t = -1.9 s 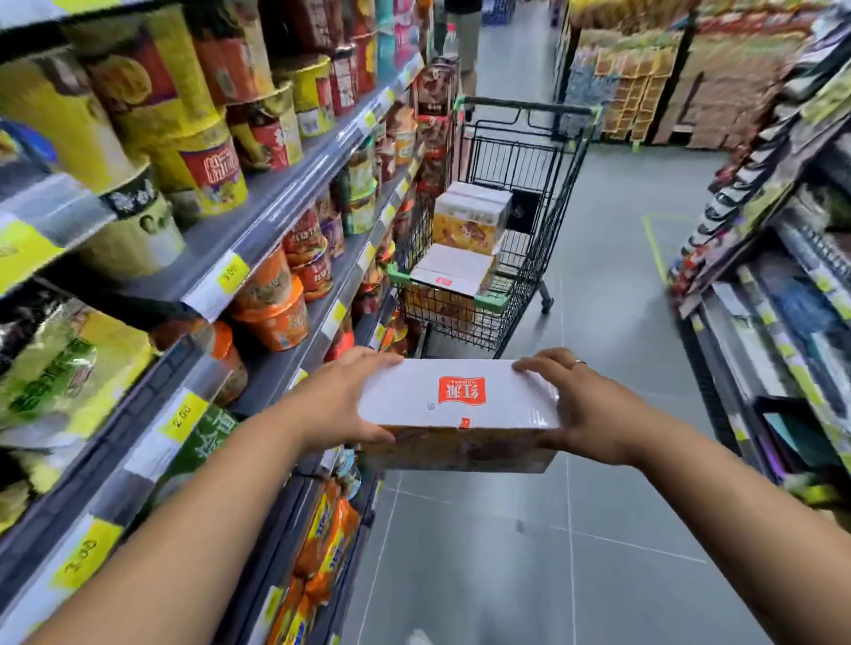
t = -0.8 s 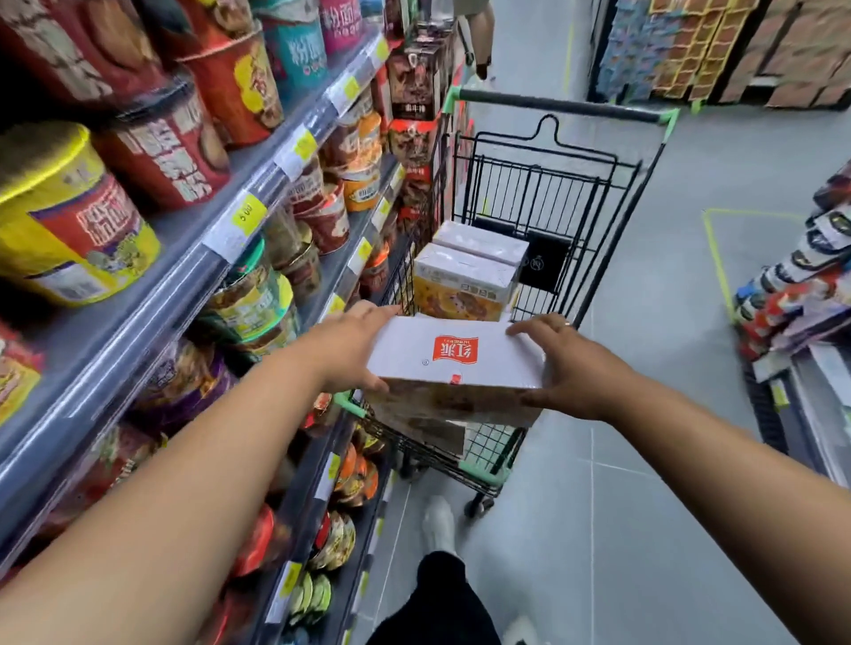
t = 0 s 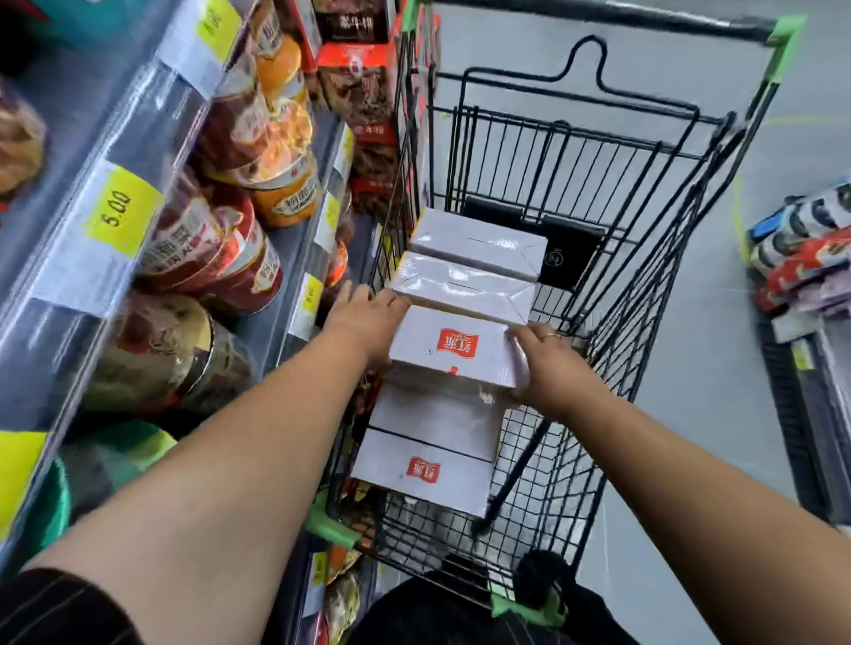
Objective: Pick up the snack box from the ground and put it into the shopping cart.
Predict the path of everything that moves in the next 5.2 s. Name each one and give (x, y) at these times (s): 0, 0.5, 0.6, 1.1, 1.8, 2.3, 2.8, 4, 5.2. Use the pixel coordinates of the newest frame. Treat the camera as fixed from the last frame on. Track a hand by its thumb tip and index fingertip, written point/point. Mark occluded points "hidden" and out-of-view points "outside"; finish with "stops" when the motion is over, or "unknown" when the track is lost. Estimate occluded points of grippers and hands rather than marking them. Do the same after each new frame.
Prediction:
yellow and white snack box: (455, 351) (451, 351) (451, 352) (419, 335) (419, 335) hidden hidden hidden hidden
left hand: (395, 359)/(404, 296) (393, 345)/(406, 302) (405, 351)/(411, 301) (560, 356)/(543, 289) unknown
right hand: (505, 393)/(511, 330) (509, 377)/(502, 329) (507, 377)/(503, 329) (587, 392)/(625, 334) outside unknown

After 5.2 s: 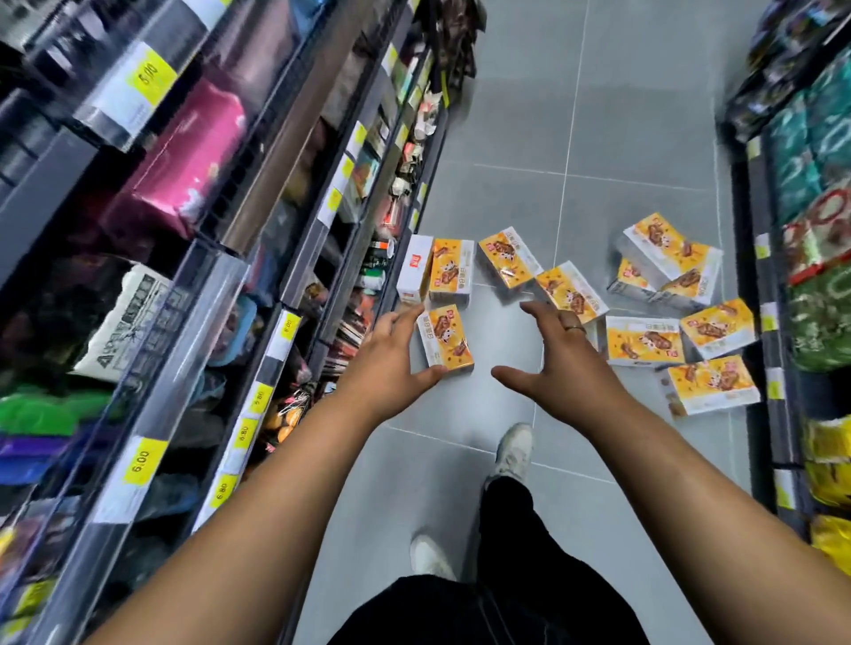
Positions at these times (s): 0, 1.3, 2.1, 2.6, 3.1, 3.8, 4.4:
yellow and white snack box: (445, 338) (443, 337) (465, 289) (542, 145) outside outside hidden
left hand: (445, 360)/(419, 297) (444, 343)/(424, 321) (461, 300)/(447, 266) (534, 171)/(517, 89) (713, 23)/outside outside unknown
right hand: (496, 361)/(523, 293) (449, 350)/(453, 317) (466, 306)/(476, 259) (546, 182)/(580, 85) (717, 52)/outside outside unknown

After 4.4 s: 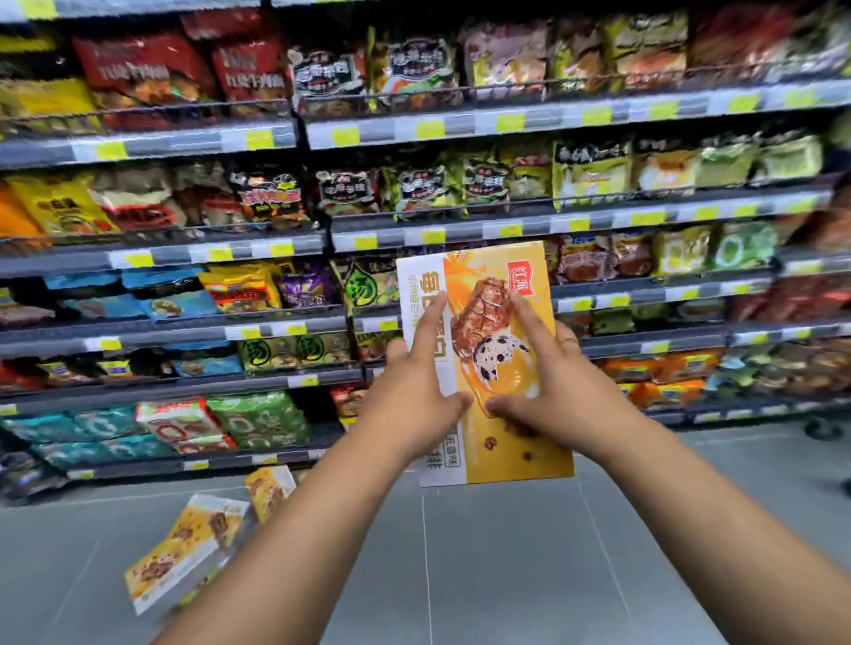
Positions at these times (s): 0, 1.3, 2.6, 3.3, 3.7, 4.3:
yellow and white snack box: (484, 362) outside outside outside outside outside
left hand: (486, 389)/(453, 283) outside outside outside outside outside
right hand: (490, 402)/(523, 283) outside outside outside outside outside

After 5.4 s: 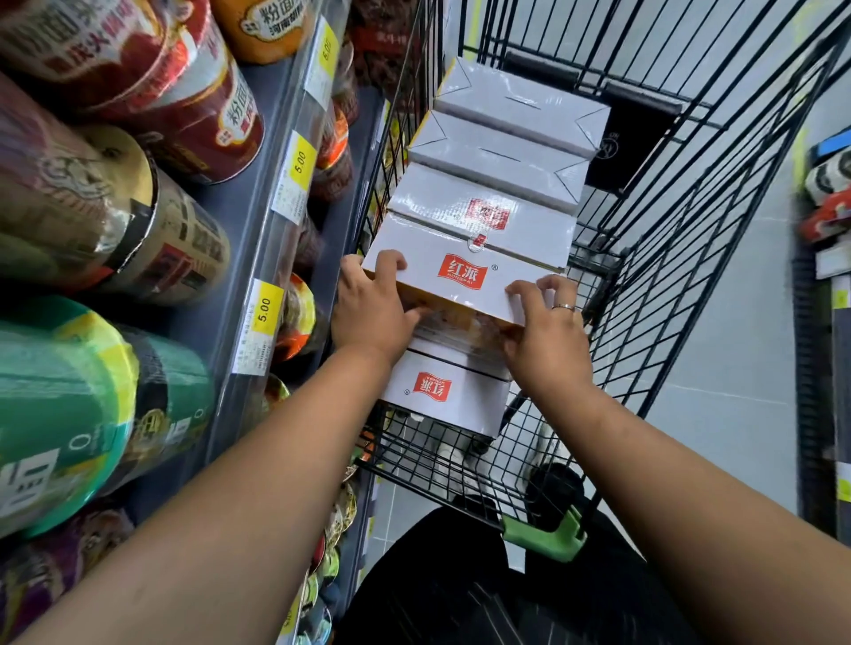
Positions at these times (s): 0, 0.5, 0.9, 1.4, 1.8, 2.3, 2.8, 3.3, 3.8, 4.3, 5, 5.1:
yellow and white snack box: (459, 283) (445, 304) stops
left hand: (416, 310)/(396, 268) (417, 338)/(389, 288) (450, 430)/(375, 373) outside unknown
right hand: (514, 341)/(511, 294) (507, 348)/(506, 311) (512, 407)/(477, 346) outside unknown

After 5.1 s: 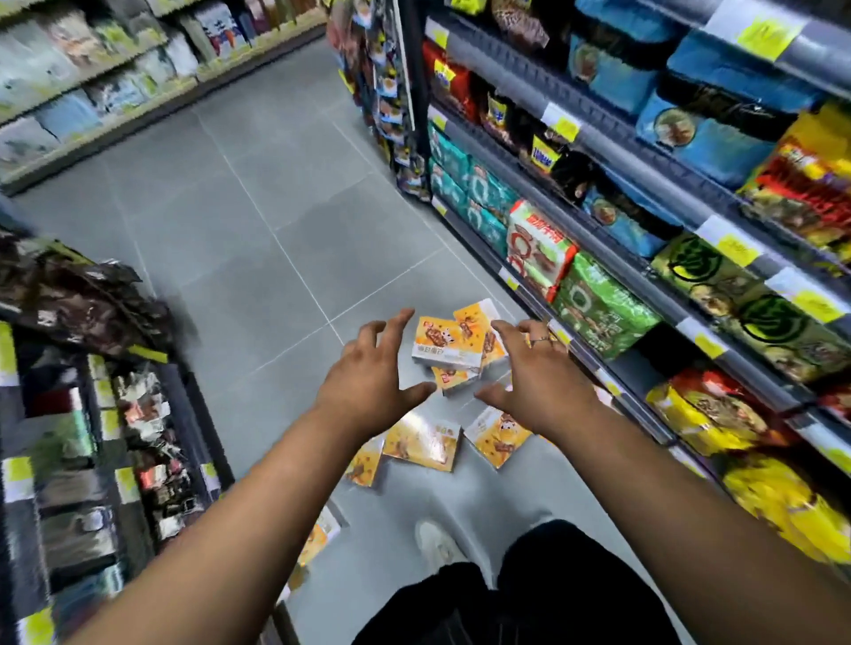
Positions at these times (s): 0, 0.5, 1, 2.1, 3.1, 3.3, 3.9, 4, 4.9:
yellow and white snack box: (448, 342) (448, 342) (448, 342) (451, 311) (574, 278) (755, 460) hidden hidden hidden
left hand: (432, 377)/(406, 302) (437, 330)/(418, 292) (429, 344)/(417, 323) (437, 323)/(424, 284) (534, 316)/(551, 155) (697, 493)/(779, 293) unknown
right hand: (476, 389)/(495, 316) (475, 344)/(498, 294) (473, 362)/(490, 329) (460, 334)/(484, 286) (564, 384)/(802, 256) (728, 602)/outside unknown

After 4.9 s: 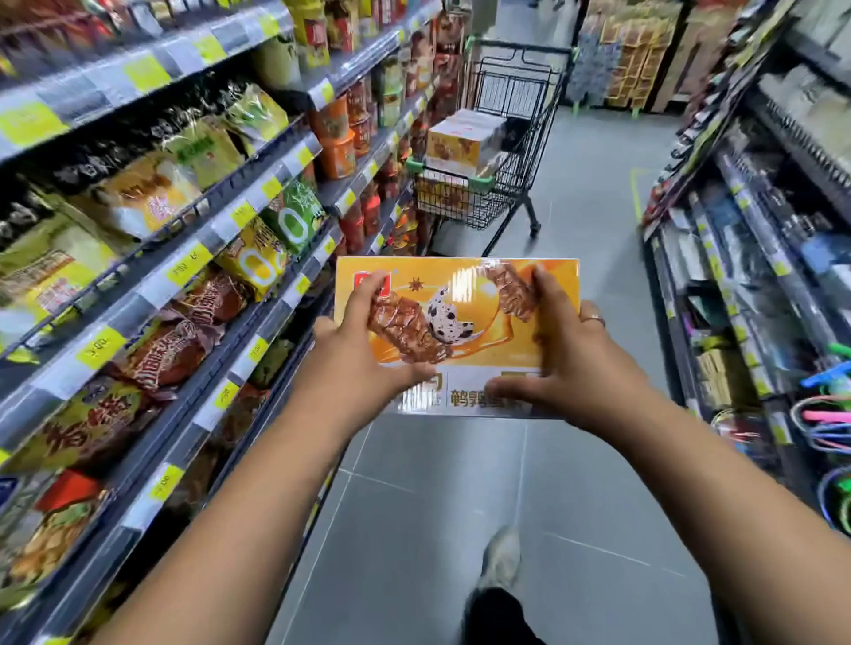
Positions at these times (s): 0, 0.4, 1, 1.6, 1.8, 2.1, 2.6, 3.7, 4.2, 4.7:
yellow and white snack box: (457, 336) (485, 228) (470, 151) (470, 119) (469, 114) (463, 115) (457, 120) (447, 142) stops
left hand: (439, 362)/(383, 260) (475, 242)/(437, 178) (460, 161)/(437, 118) (460, 124)/(445, 92) (459, 119)/(439, 89) (451, 115)/(436, 96) (446, 122)/(434, 118) (446, 132)/(434, 116) (446, 116)/(420, 93) (425, 137)/(382, 117)
right hand: (488, 384)/(540, 258) (507, 254)/(538, 175) (484, 170)/(505, 120) (483, 130)/(501, 96) (484, 118)/(499, 87) (477, 115)/(485, 98) (471, 129)/(476, 126) (463, 129)/(462, 114) (457, 111)/(442, 87) (429, 129)/(394, 101)

